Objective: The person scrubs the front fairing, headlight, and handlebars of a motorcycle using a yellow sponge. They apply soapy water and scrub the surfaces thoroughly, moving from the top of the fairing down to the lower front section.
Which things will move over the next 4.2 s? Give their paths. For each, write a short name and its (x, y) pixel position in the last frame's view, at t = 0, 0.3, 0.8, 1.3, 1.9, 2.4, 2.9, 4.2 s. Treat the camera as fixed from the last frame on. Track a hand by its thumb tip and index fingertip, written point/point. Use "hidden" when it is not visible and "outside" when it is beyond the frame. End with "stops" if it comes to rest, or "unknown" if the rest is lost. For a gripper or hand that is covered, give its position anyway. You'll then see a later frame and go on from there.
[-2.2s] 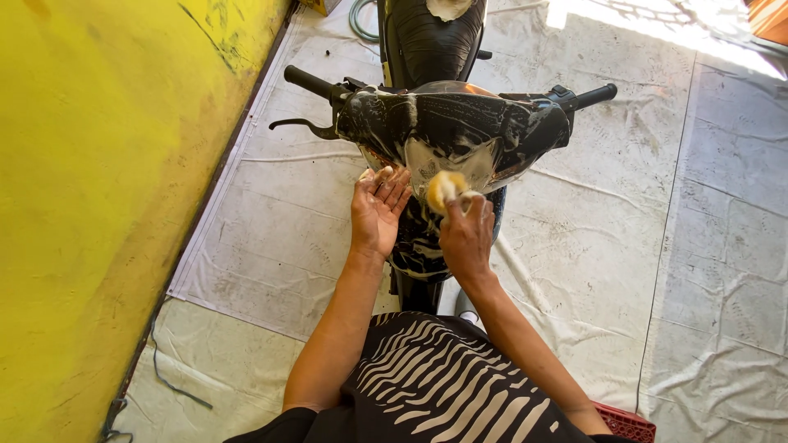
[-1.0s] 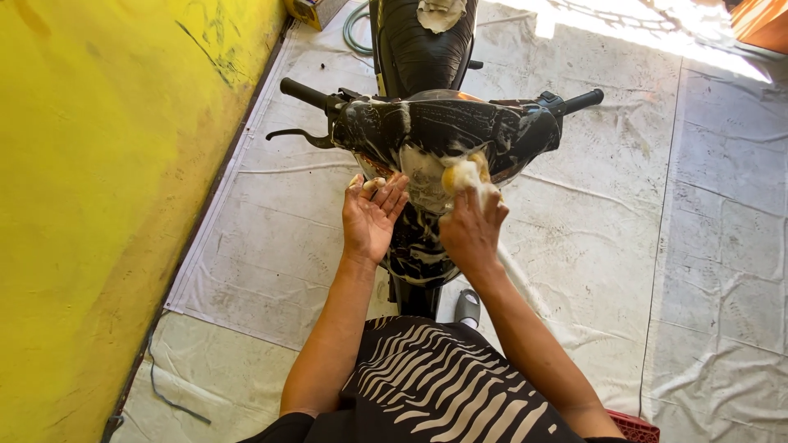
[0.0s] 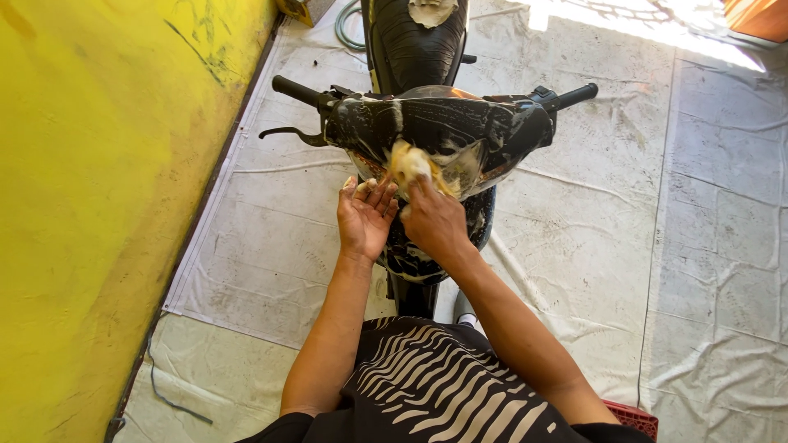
yellow soapy sponge: (414, 167) (443, 181) (490, 201) (463, 134) (497, 123) (505, 125) (518, 129) (476, 133)
left hand: (350, 178)/(370, 182) (358, 179)/(375, 181) (413, 146)/(413, 127) (436, 123)/(427, 114) (428, 122)/(425, 114) (428, 123)/(425, 112) (426, 123)/(423, 114) (425, 129)/(422, 117)
right hand: (411, 208)/(413, 183) (435, 211)/(442, 190) (506, 195)/(514, 185) (456, 165)/(449, 148) (487, 104)/(502, 109) (500, 133)/(509, 131) (507, 142)/(508, 142) (461, 150)/(468, 133)

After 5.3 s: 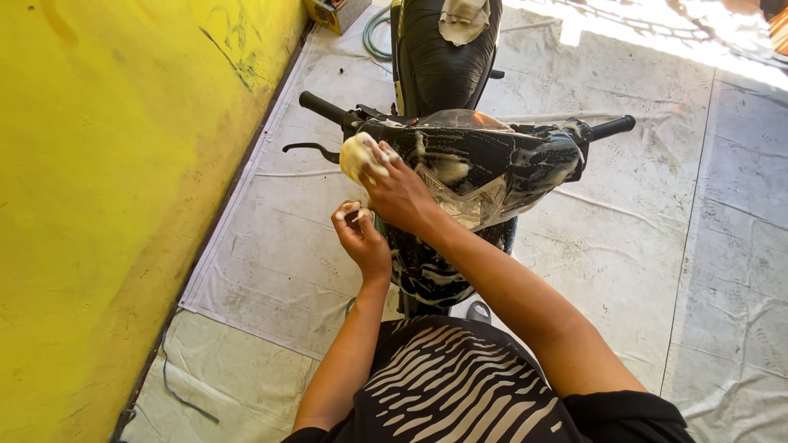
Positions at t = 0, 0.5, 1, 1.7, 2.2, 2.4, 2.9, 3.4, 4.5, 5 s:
yellow soapy sponge: (361, 156) (452, 223) (524, 191) (519, 168) (495, 162) (511, 164) (503, 161) (396, 148) (479, 231) (566, 162)
left hand: (364, 211)/(359, 205) (383, 201)/(375, 184) (481, 179)/(467, 131) (476, 177)/(462, 131) (466, 174)/(463, 130) (465, 175)/(462, 131) (471, 222)/(447, 176) (463, 241)/(457, 200) (468, 249)/(466, 197) (457, 256)/(444, 208)
right hand: (366, 192)/(356, 170) (454, 242)/(449, 241) (513, 197)/(513, 194) (512, 174)/(508, 168) (484, 175)/(488, 172) (505, 180)/(507, 178) (485, 186)/(498, 174) (379, 164)/(381, 151) (478, 247)/(469, 234) (554, 189)/(558, 177)

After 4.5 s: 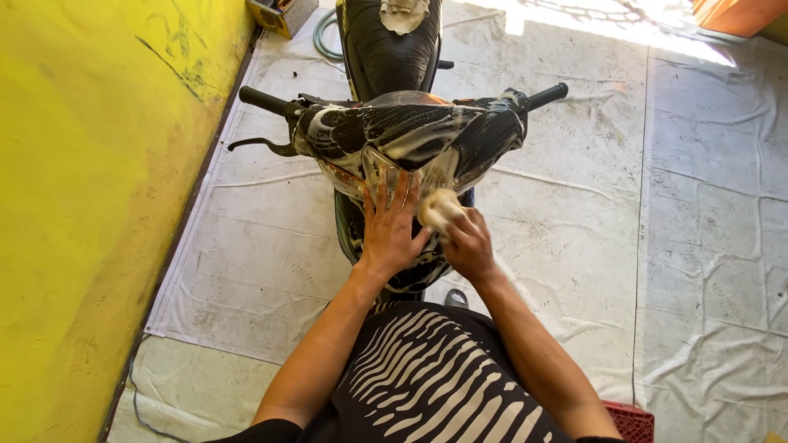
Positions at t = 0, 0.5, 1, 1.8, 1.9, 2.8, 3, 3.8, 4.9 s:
yellow soapy sponge: (440, 209) (511, 133) (528, 122) (474, 188) (447, 197) (460, 155) (429, 116) (454, 207) (404, 189)
left hand: (429, 227)/(421, 175) (419, 235)/(401, 188) (413, 223)/(385, 190) (388, 228)/(366, 204) (388, 228)/(366, 204) (347, 193)/(347, 187) (325, 182)/(341, 173) (343, 212)/(357, 203) (352, 188)/(367, 176)
right hand: (440, 225)/(430, 214) (503, 159)/(506, 148) (524, 140)/(525, 132) (467, 195)/(468, 182) (438, 215)/(442, 204) (443, 168)/(461, 135) (410, 122)/(426, 89) (451, 217)/(447, 219) (405, 215)/(401, 204)

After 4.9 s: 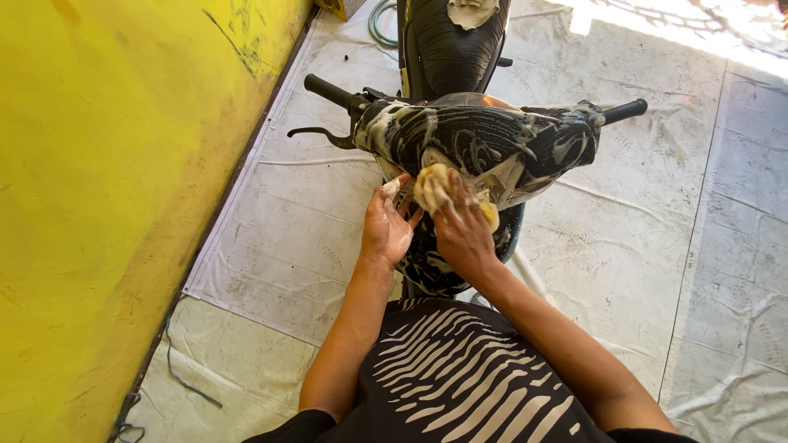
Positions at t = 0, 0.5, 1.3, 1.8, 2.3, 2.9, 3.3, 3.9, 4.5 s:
yellow soapy sponge: (441, 190) (491, 192) (444, 246) (423, 258) (405, 262) (481, 240) (478, 233) (469, 238) (463, 245)
left hand: (390, 183)/(405, 171) (394, 196)/(404, 184) (414, 248)/(417, 239) (414, 260)/(409, 254) (389, 260)/(393, 266) (425, 258)/(411, 225) (431, 267)/(427, 229) stops
right hand: (438, 216)/(436, 204) (484, 212)/(488, 205) (440, 265)/(450, 249) (429, 283)/(435, 270) (410, 275)/(414, 268) (470, 244)/(479, 242) (465, 238)/(475, 232) (475, 236)/(473, 223) (476, 246)/(479, 225)

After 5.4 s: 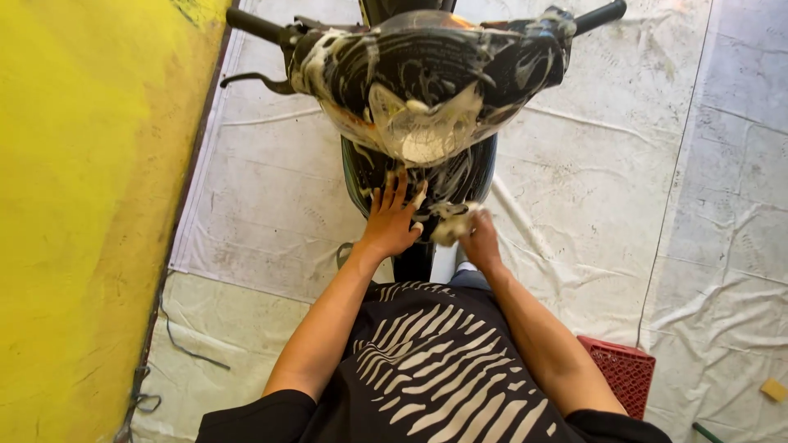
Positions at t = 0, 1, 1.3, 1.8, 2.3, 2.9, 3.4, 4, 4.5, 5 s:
yellow soapy sponge: (453, 226) (405, 179) (475, 167) (443, 189) (438, 197) (451, 185) (462, 174) (477, 170) (438, 239) (473, 161)
left hand: (419, 225)/(423, 182) (395, 201)/(393, 203) (395, 205)/(387, 199) (420, 211)/(417, 171) (424, 216)/(412, 173) (424, 206)/(406, 177) (426, 209)/(405, 189) (435, 197)/(409, 193) (432, 196)/(406, 164) (426, 197)/(409, 159)
right hand: (455, 230)/(463, 222) (407, 194)/(405, 182) (471, 171)/(478, 157) (439, 193)/(449, 149) (446, 205)/(444, 183) (466, 128)/(469, 112) (462, 157)/(463, 140) (479, 177)/(481, 158) (442, 246)/(451, 224) (482, 153)/(487, 125)

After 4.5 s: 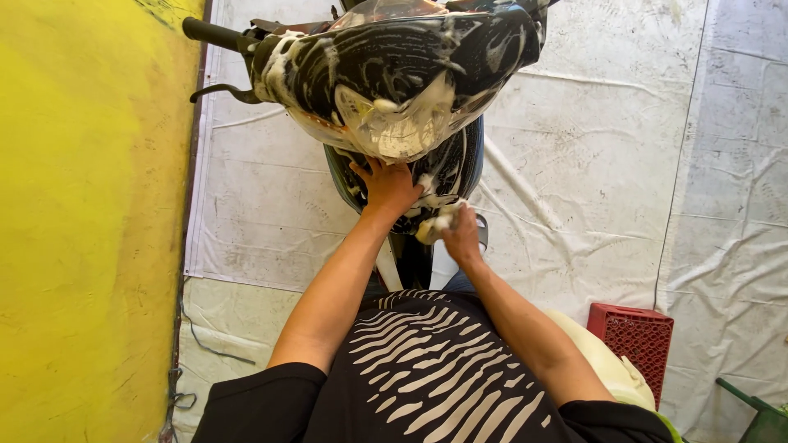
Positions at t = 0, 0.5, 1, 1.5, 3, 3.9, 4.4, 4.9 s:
yellow soapy sponge: (437, 225) (464, 144) (484, 169) (440, 214) (429, 222) (471, 203) (468, 201) hidden
left hand: (424, 186)/(394, 154) (418, 186)/(396, 148) (364, 207)/(352, 200) (398, 217)/(392, 224) (420, 241)/(413, 236) (402, 233)/(395, 231) (398, 229)/(393, 229) (357, 211)/(362, 211)
right hand: (442, 232)/(450, 208) (473, 134)/(476, 103) (476, 180)/(497, 159) (438, 213)/(458, 206) (444, 222)/(454, 212) (486, 190)/(498, 177) (488, 190)/(477, 189) (470, 131)/(476, 109)

